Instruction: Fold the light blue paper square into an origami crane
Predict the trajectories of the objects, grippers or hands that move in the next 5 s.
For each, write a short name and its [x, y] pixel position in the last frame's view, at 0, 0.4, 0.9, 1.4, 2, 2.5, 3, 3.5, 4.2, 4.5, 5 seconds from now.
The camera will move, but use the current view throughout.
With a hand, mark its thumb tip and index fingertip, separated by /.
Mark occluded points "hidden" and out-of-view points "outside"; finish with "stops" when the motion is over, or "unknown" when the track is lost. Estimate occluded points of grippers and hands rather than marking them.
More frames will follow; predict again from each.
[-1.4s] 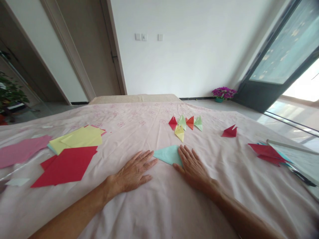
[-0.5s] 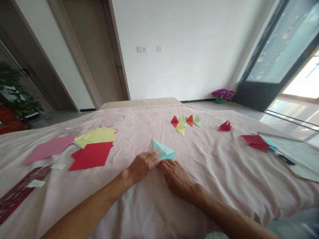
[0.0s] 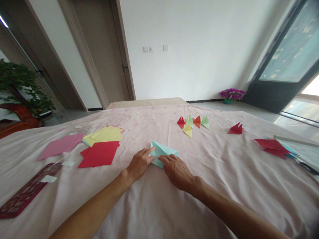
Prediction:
light blue paper square: [161, 153] [164, 152] [167, 156] [167, 157] [168, 155] [167, 156] [165, 157] stops
left hand: [153, 159]/[156, 158] [148, 149]/[156, 152] [160, 169]/[165, 159] [162, 168]/[166, 157] [158, 157]/[160, 150] [156, 155]/[158, 148] [154, 152]/[156, 145] stops
right hand: [166, 166]/[158, 160] [174, 146]/[172, 138] [181, 157]/[178, 145] [171, 147]/[173, 138] [176, 146]/[173, 146] [171, 144]/[168, 143] [173, 149]/[165, 146] [175, 153]/[162, 148] [171, 154]/[162, 151] stops

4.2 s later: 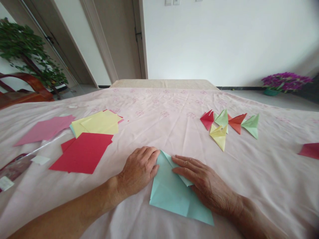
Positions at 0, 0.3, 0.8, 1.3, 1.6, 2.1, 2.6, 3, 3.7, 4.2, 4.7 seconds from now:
right hand: [188, 181]/[172, 173] [188, 182]/[172, 173] [185, 181]/[170, 174] [182, 182]/[169, 176] [182, 182]/[169, 176] [192, 173]/[177, 167] [201, 176]/[183, 170] [200, 171]/[185, 167] [198, 176]/[183, 174] [193, 180]/[181, 176] [191, 184]/[179, 179]

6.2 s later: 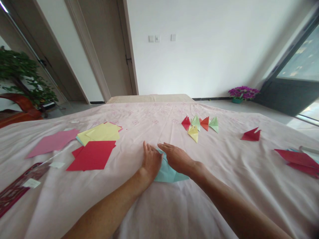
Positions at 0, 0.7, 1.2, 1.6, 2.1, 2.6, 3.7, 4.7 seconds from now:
light blue paper square: [168, 171] [168, 169] [164, 167] [175, 159] [175, 153] [173, 150] stops
left hand: [161, 153]/[157, 149] [159, 155]/[156, 151] [156, 151]/[152, 153] [146, 154]/[154, 147] [159, 161]/[164, 154] [153, 152]/[161, 149] [151, 151]/[158, 144] [156, 151]/[158, 144]
right hand: [170, 156]/[158, 146] [182, 164]/[171, 157] [174, 190]/[161, 176] [188, 161]/[182, 164] [179, 165]/[174, 163] [180, 151]/[179, 154] [180, 154]/[180, 155] [180, 154]/[180, 156]

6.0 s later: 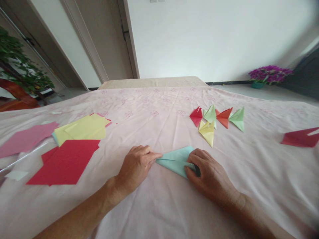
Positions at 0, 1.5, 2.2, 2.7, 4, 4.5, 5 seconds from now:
light blue paper square: [179, 161] [189, 160] stops
left hand: [156, 159]/[163, 156] [157, 171]/[168, 162] [152, 158]/[154, 157] [152, 156]/[152, 157] [147, 171]/[160, 159] [152, 173]/[158, 163] [155, 176]/[162, 162]
right hand: [190, 167]/[190, 170] [174, 189]/[169, 165] [176, 190]/[171, 165] [175, 190]/[171, 164] [175, 189]/[171, 165] [170, 194]/[167, 166] [171, 197]/[169, 168]

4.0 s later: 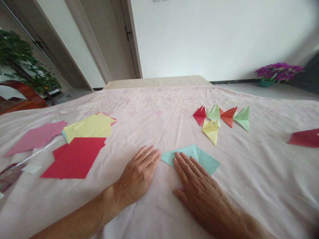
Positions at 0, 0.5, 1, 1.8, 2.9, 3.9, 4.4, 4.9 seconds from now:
light blue paper square: [190, 158] [191, 158] [190, 158] [191, 167] [154, 168] [163, 187] [161, 208] [156, 230]
left hand: [151, 168]/[164, 157] [156, 170]/[162, 160] [159, 173]/[166, 159] [142, 171]/[146, 154] [125, 174]/[135, 163] [137, 199]/[140, 179] [129, 197]/[141, 194] [136, 225]/[154, 212]
right hand: [179, 186]/[174, 162] [174, 190]/[171, 163] [175, 193]/[173, 165] [216, 200]/[209, 178] [183, 178]/[182, 161] [193, 188]/[189, 181] [199, 205]/[177, 183] [189, 237]/[166, 223]

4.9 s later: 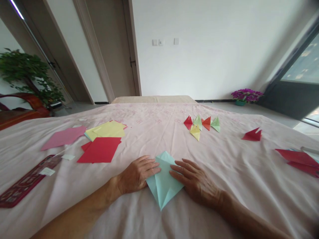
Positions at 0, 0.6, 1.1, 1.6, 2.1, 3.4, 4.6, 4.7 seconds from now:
light blue paper square: [164, 179] [169, 168] [167, 160] [167, 160] [166, 159] stops
left hand: [152, 179]/[162, 171] [155, 166]/[164, 163] [157, 169]/[159, 168] [155, 160]/[153, 162] [151, 161]/[157, 155] [151, 159]/[155, 156] [155, 176]/[166, 167] [154, 176]/[166, 167]
right hand: [182, 180]/[170, 174] [184, 168]/[173, 162] [181, 171]/[176, 173] [180, 162]/[177, 155] [179, 161]/[173, 155] [179, 159]/[174, 158] [177, 171]/[170, 169] [177, 171]/[170, 170]

